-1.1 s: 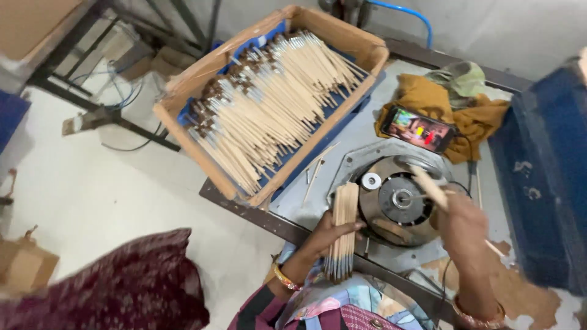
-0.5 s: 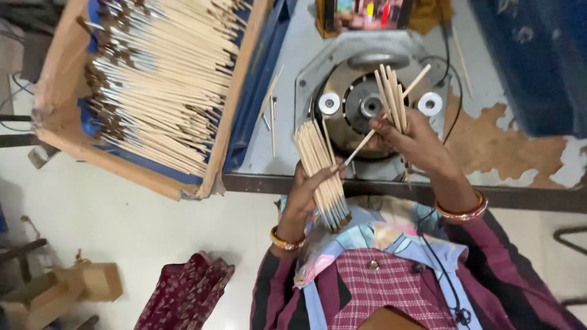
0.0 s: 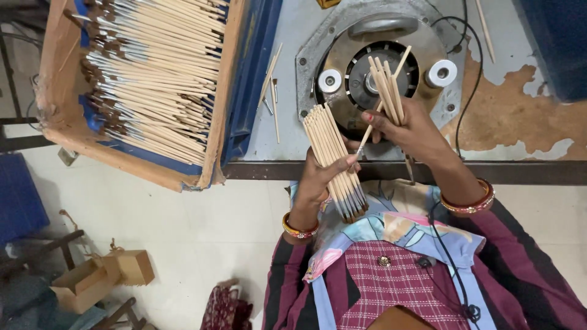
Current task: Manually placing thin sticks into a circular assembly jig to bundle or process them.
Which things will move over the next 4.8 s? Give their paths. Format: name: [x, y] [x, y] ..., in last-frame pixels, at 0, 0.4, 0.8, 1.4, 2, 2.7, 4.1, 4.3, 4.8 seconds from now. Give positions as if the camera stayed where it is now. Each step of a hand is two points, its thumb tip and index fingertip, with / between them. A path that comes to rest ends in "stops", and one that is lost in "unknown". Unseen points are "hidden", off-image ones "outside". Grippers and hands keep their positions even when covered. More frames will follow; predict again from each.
large bundle of wooden paintbrushes: [335, 163] [317, 152] [317, 164] [313, 160] [322, 167] [317, 168] [325, 168] [319, 170] [321, 151]
small bundle of wooden paintbrushes: [393, 108] [406, 95] [382, 146] [515, 51] [396, 86] [370, 86] [376, 87] [372, 86] [439, 87]
left hand: [351, 160]/[344, 141] [334, 147]/[327, 135] [325, 153]/[325, 145] [326, 153]/[325, 144] [334, 164]/[332, 149] [321, 154]/[321, 143] [331, 153]/[330, 143] [325, 160]/[324, 147] [340, 155]/[339, 141]
right hand: [365, 119]/[373, 126] [382, 99]/[378, 115] [367, 145]/[359, 145] [467, 66]/[464, 71] [387, 98]/[385, 86] [383, 90]/[385, 80] [398, 91]/[396, 69] [385, 91]/[383, 73] [395, 106]/[401, 95]

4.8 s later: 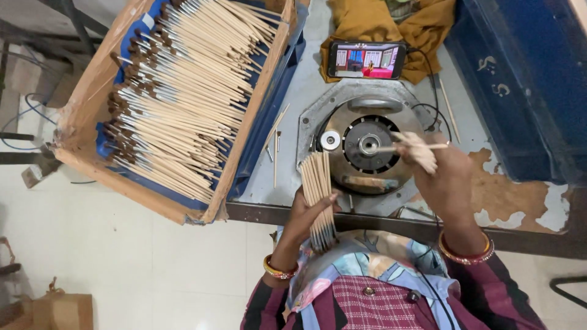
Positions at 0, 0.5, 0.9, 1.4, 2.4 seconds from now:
large bundle of wooden paintbrushes: [318, 200] [318, 213] [320, 211] [319, 202] [317, 195]
small bundle of wooden paintbrushes: [419, 154] [373, 157] [372, 147] [352, 189] [411, 161]
right hand: [385, 165]/[390, 157] [370, 168]/[369, 154] [391, 151]/[388, 136] [361, 185]/[361, 175] [386, 174]/[382, 163]

